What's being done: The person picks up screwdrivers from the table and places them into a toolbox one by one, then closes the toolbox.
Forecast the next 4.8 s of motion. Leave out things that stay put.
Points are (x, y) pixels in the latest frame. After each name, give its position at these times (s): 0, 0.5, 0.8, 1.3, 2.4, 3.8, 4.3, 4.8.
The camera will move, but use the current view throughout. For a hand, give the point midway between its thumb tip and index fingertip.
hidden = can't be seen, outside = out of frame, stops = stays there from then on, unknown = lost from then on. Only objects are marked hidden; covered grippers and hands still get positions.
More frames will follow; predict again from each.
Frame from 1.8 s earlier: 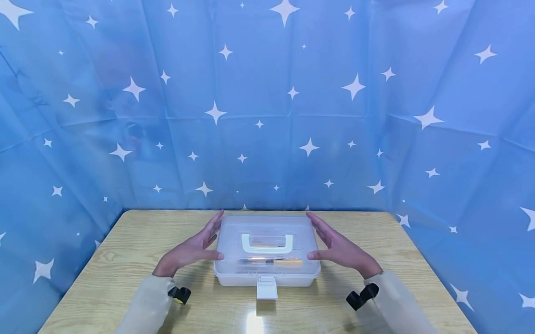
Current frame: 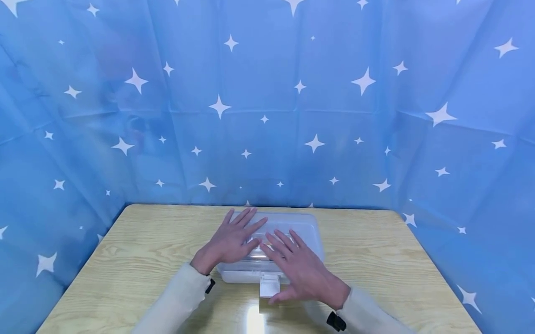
white toolbox latch: (270, 288) (271, 288) (271, 284) (271, 280) stops

